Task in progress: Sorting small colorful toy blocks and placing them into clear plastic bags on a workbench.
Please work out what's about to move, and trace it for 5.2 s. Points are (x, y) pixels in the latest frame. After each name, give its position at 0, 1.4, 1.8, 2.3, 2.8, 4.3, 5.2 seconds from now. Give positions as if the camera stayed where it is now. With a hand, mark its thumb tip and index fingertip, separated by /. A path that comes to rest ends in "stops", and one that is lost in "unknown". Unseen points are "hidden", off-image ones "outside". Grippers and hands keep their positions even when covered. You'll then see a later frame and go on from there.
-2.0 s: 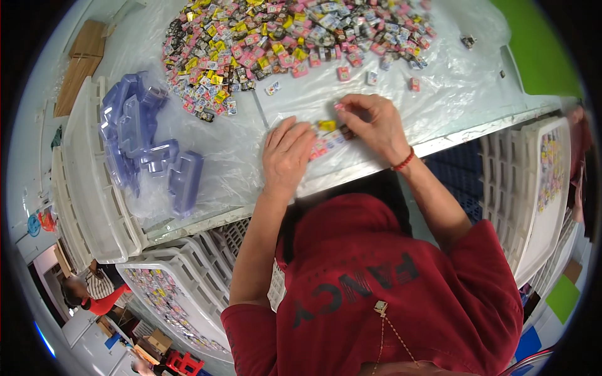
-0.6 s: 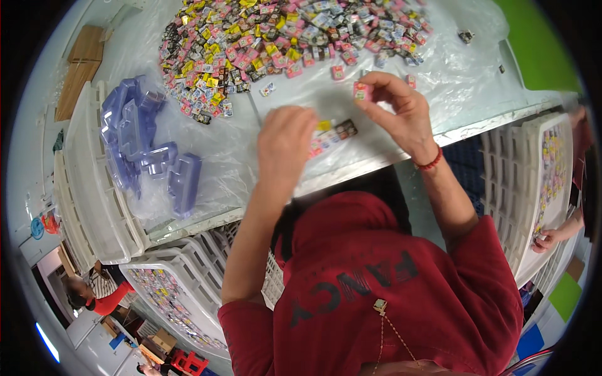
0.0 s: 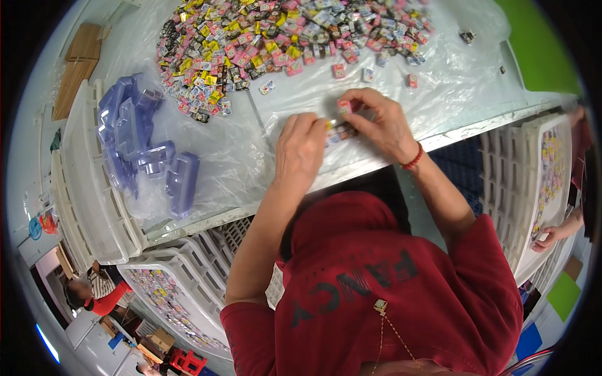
clear plastic blister tray: (337, 133) (332, 139) (330, 138) (335, 138) (323, 141) (319, 136) (311, 141)
pink toy block: (344, 107) (338, 120) (336, 121) (334, 121) (336, 121) (323, 115) (323, 119)
yellow toy block: (328, 124) hidden hidden hidden (316, 125) stops
left hand: (323, 132)/(323, 121) (321, 132)/(328, 122) (322, 127)/(324, 119) (325, 129)/(322, 127) (315, 139)/(313, 123) (328, 157)/(309, 114) (276, 164)/(264, 152)
right hand: (348, 116)/(343, 100) (339, 126)/(338, 112) (338, 126)/(337, 112) (339, 129)/(338, 115) (337, 128)/(336, 112) (330, 168)/(328, 131) (343, 142)/(335, 122)

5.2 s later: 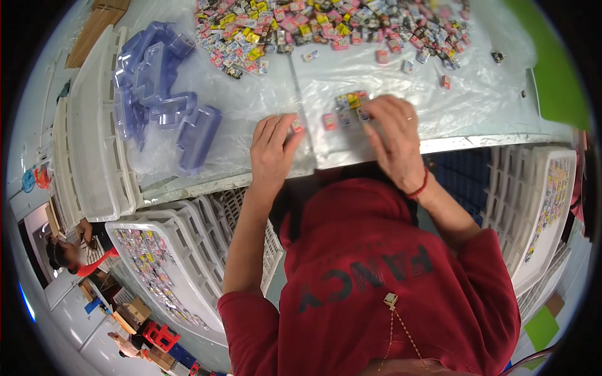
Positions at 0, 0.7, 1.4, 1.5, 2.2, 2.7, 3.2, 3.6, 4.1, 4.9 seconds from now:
clear plastic blister tray: (348, 114) (359, 109) (352, 111) (351, 110) (354, 110) (353, 110) (341, 114) (340, 115) (357, 109) (357, 109)
pink toy block: (296, 125) (353, 118) hidden hidden hidden hidden hidden hidden hidden hidden
left hand: (301, 135)/(293, 119) (353, 129)/(350, 119) (348, 128)/(349, 120) (347, 127)/(347, 120) (349, 123)/(350, 118) (351, 125)/(349, 118) (275, 134)/(269, 120) (328, 134)/(327, 117) (301, 128)/(299, 120) (282, 150)/(280, 137)
right hand: (376, 123)/(373, 101) (388, 113)/(384, 100) (365, 134)/(362, 105) (359, 148)/(356, 111) (359, 151)/(359, 109) (359, 150)/(359, 109) (346, 146)/(341, 101) unknown

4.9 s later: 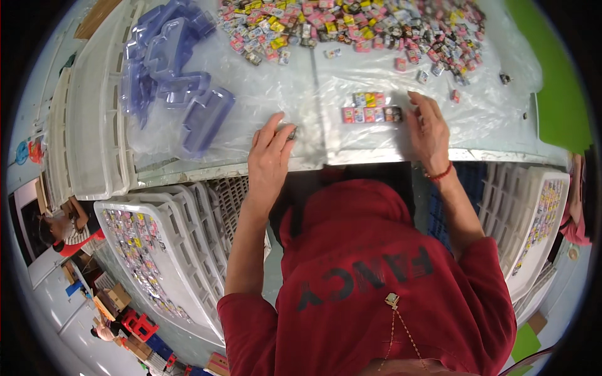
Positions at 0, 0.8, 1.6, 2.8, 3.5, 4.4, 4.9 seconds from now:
clear plastic blister tray: (372, 110) (359, 109) (357, 110) (365, 105) (353, 113) (146, 264) (139, 252)
pink toy block: (380, 99) hidden hidden (369, 94) (368, 105) hidden hidden
yellow toy block: (370, 99) (365, 98) (364, 99) (358, 94) (356, 105) hidden hidden
black toy block: (290, 133) hidden hidden (334, 111) hidden hidden hidden
left hand: (293, 141)/(293, 128) (339, 126)/(338, 117) (339, 131)/(338, 118) (327, 115)/(326, 113) (333, 120)/(326, 108) (146, 248)/(148, 246) (140, 238)/(140, 235)
right hand: (408, 111)/(408, 93) (360, 139)/(351, 115) (359, 145)/(354, 114) (394, 124)/(395, 106) (374, 114)/(370, 105) (282, 126)/(276, 119) (309, 114)/(304, 106)

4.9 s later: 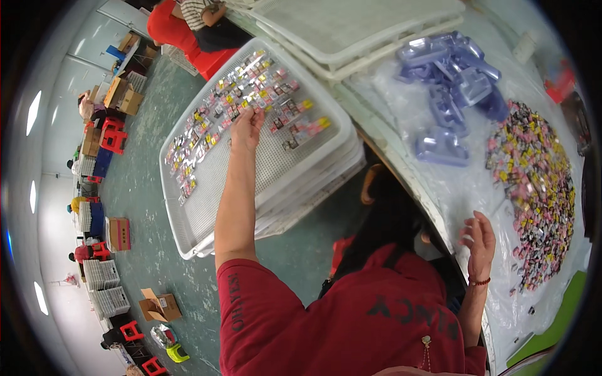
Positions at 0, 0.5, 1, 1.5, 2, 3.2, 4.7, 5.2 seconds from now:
clear plastic blister tray: (245, 115) (248, 129) (255, 130) (255, 130) (255, 130) (255, 130) hidden hidden
left hand: (249, 107)/(251, 105) (260, 123)/(262, 122) (249, 125)/(238, 118) (442, 159)/(444, 150) (442, 151)/(441, 147) (446, 150)/(448, 146) (497, 245)/(506, 244) (499, 266)/(508, 261)
right hand: (476, 223)/(473, 214) (472, 221)/(469, 211) (473, 230)/(472, 219) (470, 254)/(471, 243) (468, 250)/(469, 240) (470, 250)/(469, 240) (509, 267)/(518, 262) (512, 271)/(518, 267)

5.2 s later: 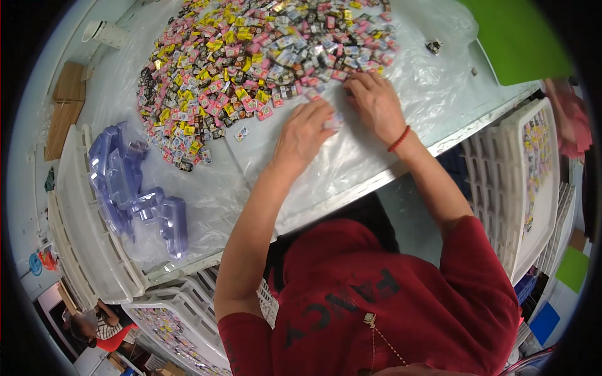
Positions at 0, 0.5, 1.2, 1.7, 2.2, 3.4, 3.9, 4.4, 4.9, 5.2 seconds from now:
clear plastic blister tray: hidden hidden (284, 193) (283, 188) (281, 186) (290, 185) (290, 185) (290, 185) (293, 183) (279, 188)
black toy block: hidden hidden hidden hidden hidden hidden (206, 199) (287, 184) stops
black toy block: hidden hidden hidden hidden hidden hidden (188, 172) (290, 178) stops
pink toy block: (330, 123) hidden hidden hidden hidden (263, 205) stops
left hand: (332, 130)/(329, 114) (340, 139)/(336, 129) (276, 201)/(269, 195) (280, 202)/(272, 189) (285, 205)/(265, 187) (219, 187)/(212, 183) (219, 196)/(208, 192) (295, 186)/(287, 177) (289, 188)/(286, 183) (230, 172)/(226, 164)
right hand: (352, 97)/(349, 85) (355, 97)/(349, 87) (295, 190)/(286, 183) (293, 191)/(287, 186) (295, 191)/(284, 183) (192, 164)/(189, 161) (198, 172)/(190, 165) (299, 179)/(295, 166) (307, 181)/(299, 175) (267, 153)/(257, 147)

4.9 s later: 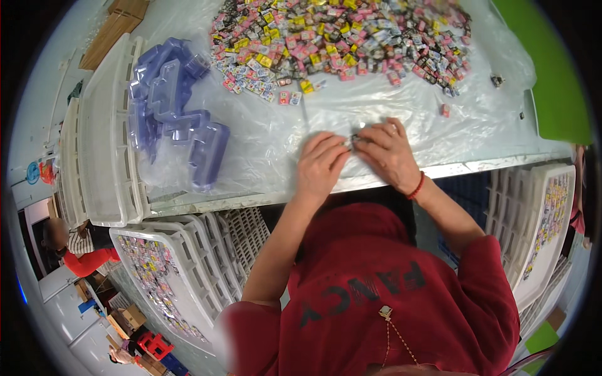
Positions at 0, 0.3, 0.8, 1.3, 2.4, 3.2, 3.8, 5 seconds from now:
clear plastic blister tray: (350, 150) (341, 147) (341, 147) (341, 147) (367, 146) (361, 148) (341, 149) (341, 149)
yellow toy block: (307, 86) (307, 86) (302, 88) (378, 133) (370, 139) hidden hidden hidden
pink toy block: (284, 98) (286, 96) (284, 102) (365, 138) hidden hidden hidden hidden
pale blue toy block: hidden hidden hidden hidden hidden hidden (444, 93) (351, 134)
left hand: (344, 154)/(343, 148) (295, 118)/(294, 108) (284, 105)/(283, 97) (369, 145)/(366, 134) (359, 146)/(359, 140) (357, 147)/(358, 140) (441, 119)/(447, 110) (332, 143)/(331, 133)
right hand: (363, 153)/(360, 144) (338, 112)/(333, 103) (305, 89)/(303, 82) (378, 142)/(379, 129) (376, 143)/(370, 131) (375, 157)/(366, 140) (447, 93)/(450, 85) (357, 142)/(352, 127)

